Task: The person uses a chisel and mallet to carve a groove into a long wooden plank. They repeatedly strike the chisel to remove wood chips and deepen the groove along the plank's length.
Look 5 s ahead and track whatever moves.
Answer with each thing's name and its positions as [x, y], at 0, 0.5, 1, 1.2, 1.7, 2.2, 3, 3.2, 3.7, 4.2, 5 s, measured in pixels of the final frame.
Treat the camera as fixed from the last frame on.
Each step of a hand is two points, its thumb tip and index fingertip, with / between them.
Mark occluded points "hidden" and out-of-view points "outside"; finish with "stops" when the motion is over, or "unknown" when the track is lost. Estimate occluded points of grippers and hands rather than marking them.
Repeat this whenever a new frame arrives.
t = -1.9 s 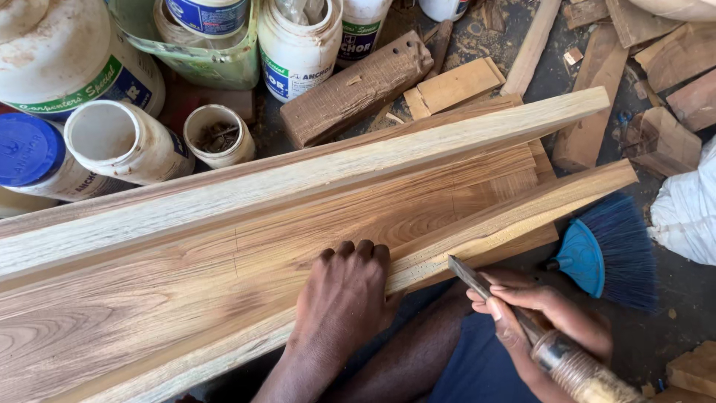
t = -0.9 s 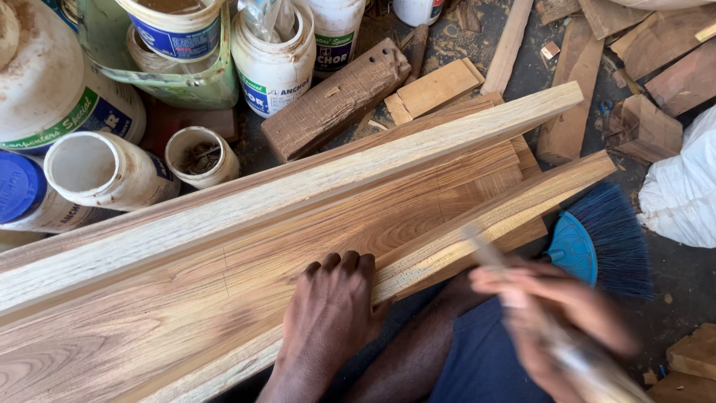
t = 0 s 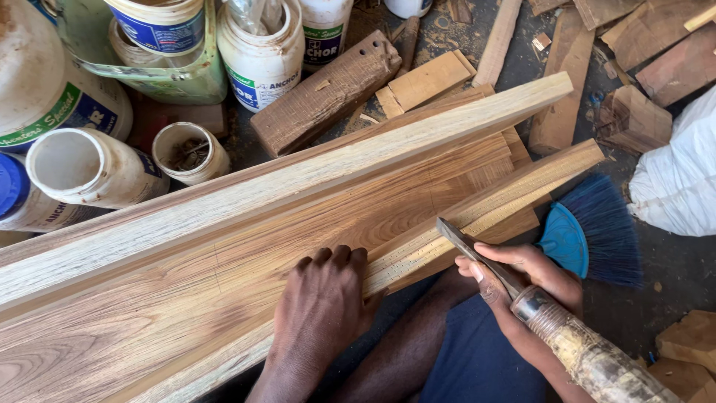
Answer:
wooden-handled chisel: [539, 310] [551, 329] [580, 354] [545, 332] [586, 351] [531, 331] [535, 304] [563, 314] [529, 302] [544, 306] [586, 329]
right hand: [477, 277]/[477, 246] [497, 276]/[483, 260] [511, 265]/[494, 248] [492, 297]/[490, 264] [526, 287]/[539, 262] [479, 296]/[478, 272] [479, 268]/[478, 241] [513, 262]/[525, 240] [473, 266]/[476, 243] [489, 266]/[491, 245] [529, 276]/[538, 255]

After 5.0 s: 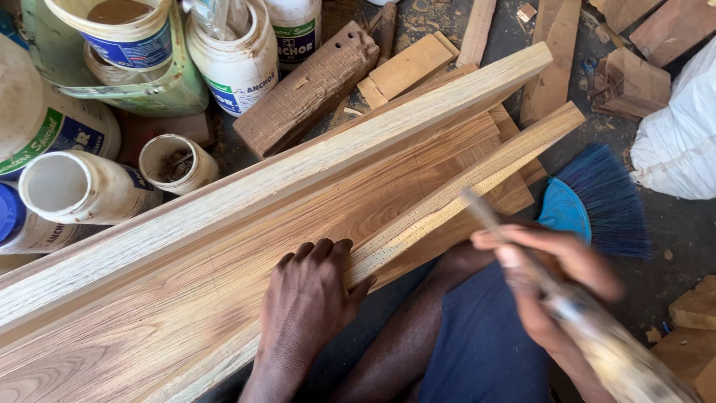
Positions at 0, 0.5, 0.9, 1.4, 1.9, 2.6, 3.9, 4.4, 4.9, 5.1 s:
wooden-handled chisel: [565, 302] [553, 299] [548, 288] [521, 270] [549, 297] [540, 351] [488, 344] [482, 340] [481, 335] [523, 368]
long wooden plank with tan edge: [359, 260] [359, 259] [361, 260] [360, 263] [360, 264] [313, 294] [344, 289] stops
left hand: [368, 283]/[337, 254] [366, 283]/[336, 258] [369, 281]/[343, 255] [370, 285]/[342, 254] [365, 286]/[341, 250] [319, 321]/[289, 303] [347, 313]/[320, 292] stops
right hand: [507, 255]/[514, 233] [486, 244]/[488, 219] [498, 243]/[496, 220] [463, 243]/[460, 215] [494, 253]/[496, 232] [511, 314]/[521, 291] [460, 303]/[460, 280] [425, 299]/[426, 277] [430, 284]/[429, 269] [466, 294]/[459, 277]

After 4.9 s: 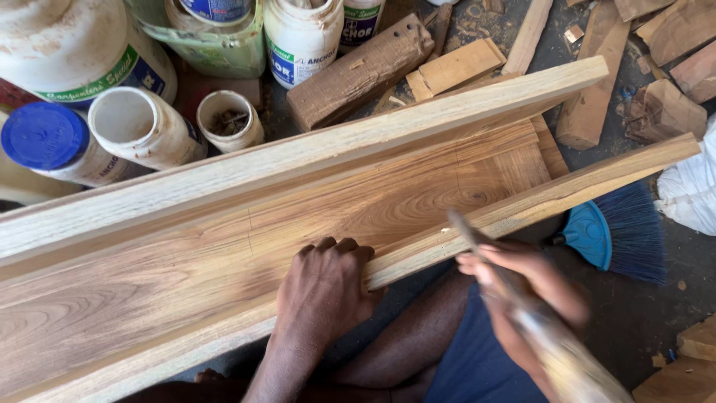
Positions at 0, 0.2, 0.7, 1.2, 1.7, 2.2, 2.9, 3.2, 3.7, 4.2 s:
wooden-handled chisel: [531, 318] [569, 354] [592, 363] [573, 359] [545, 319] [597, 372] [599, 364] [581, 357] [548, 321] [596, 364]
long wooden plank with tan edge: [381, 266] [381, 266] [384, 268] [390, 268] [407, 255] stops
left hand: [381, 290]/[361, 262] [381, 291]/[361, 264] [445, 287]/[445, 220] [424, 284]/[425, 211] [392, 264]/[393, 245] [396, 269]/[388, 250] [397, 271]/[388, 253] [398, 273]/[387, 252] [398, 271]/[394, 249] [396, 270]/[387, 251]
right hand: [481, 266]/[484, 250] [515, 279]/[510, 263] [533, 296]/[547, 273] [516, 300]/[526, 282] [489, 282]/[492, 258] [561, 283]/[509, 280] [551, 295]/[567, 267] [526, 279]/[522, 263] [493, 271]/[496, 249] [507, 286]/[509, 259]

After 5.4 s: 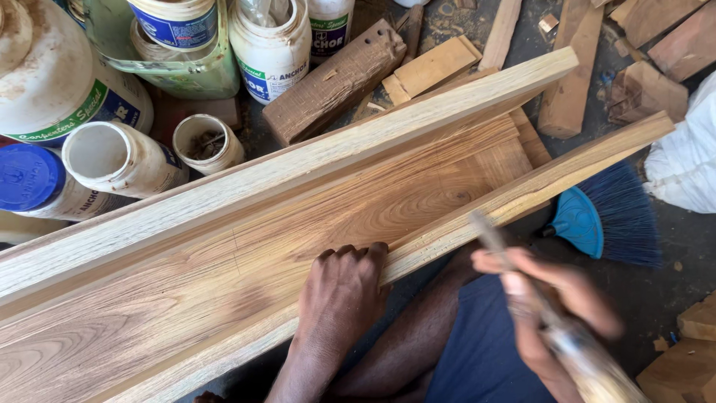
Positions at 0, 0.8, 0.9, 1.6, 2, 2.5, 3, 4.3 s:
wooden-handled chisel: [566, 338] [544, 311] [553, 316] [554, 347] [541, 327] [562, 329] [544, 313] [544, 316]
right hand: [519, 279]/[517, 252] [491, 272]/[487, 245] [502, 269]/[501, 247] [493, 285]/[492, 244] [484, 268]/[490, 243] [512, 276]/[510, 249] [493, 282]/[489, 254] [498, 282]/[497, 256]

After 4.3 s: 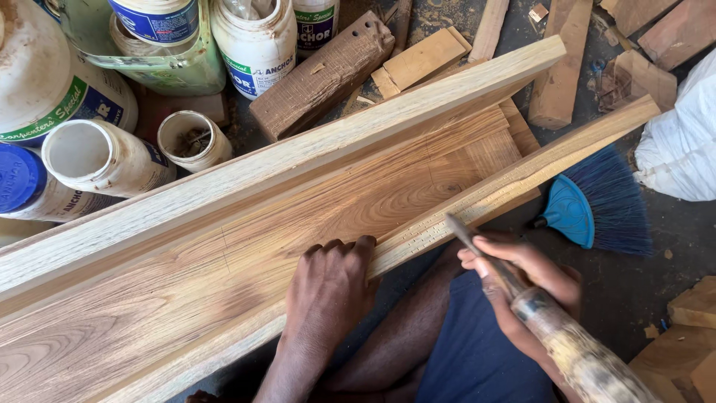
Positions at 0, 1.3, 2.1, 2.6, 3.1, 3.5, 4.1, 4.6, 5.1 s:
wooden-handled chisel: [535, 308] [549, 298] [540, 295] [578, 319] [563, 307] [590, 366] [512, 314] [518, 320] [516, 313]
long wooden plank with tan edge: [380, 256] [383, 256] [383, 255] [377, 256] [378, 262] [365, 263] stops
left hand: [375, 277]/[359, 249] [376, 280]/[362, 252] [377, 279]/[362, 247] [373, 277]/[358, 251] [375, 286]/[358, 245] [368, 294]/[338, 269] [361, 288]/[346, 261] [362, 289]/[349, 258] [361, 291]/[346, 265]
right hand: [489, 276]/[487, 249] [497, 255]/[493, 225] [488, 260]/[487, 225] [529, 268]/[526, 235] [508, 263]/[507, 236] [529, 301]/[535, 271] [460, 284]/[462, 264] [453, 272]/[454, 242] [465, 268]/[472, 237]

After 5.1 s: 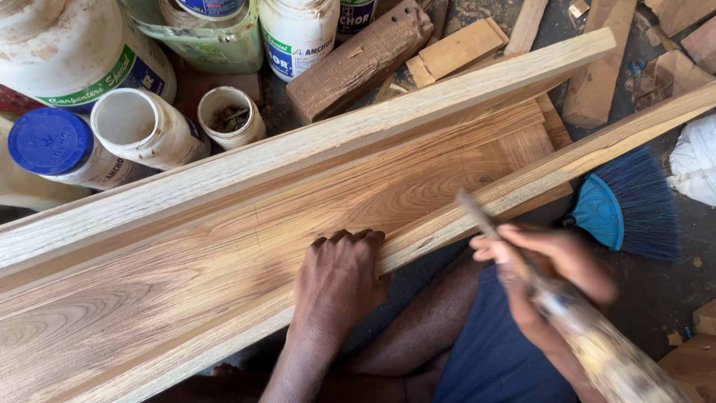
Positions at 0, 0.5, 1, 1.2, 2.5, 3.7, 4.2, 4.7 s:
wooden-handled chisel: [556, 302] [544, 306] [589, 353] [576, 328] [579, 303] [581, 309] [553, 301] [575, 293]
right hand: [504, 255]/[513, 225] [487, 270]/[487, 243] [530, 287]/[541, 264] [516, 278]/[520, 254] [524, 254]/[530, 231] [524, 263]/[526, 235] [493, 265]/[496, 232] [520, 246]/[526, 216]

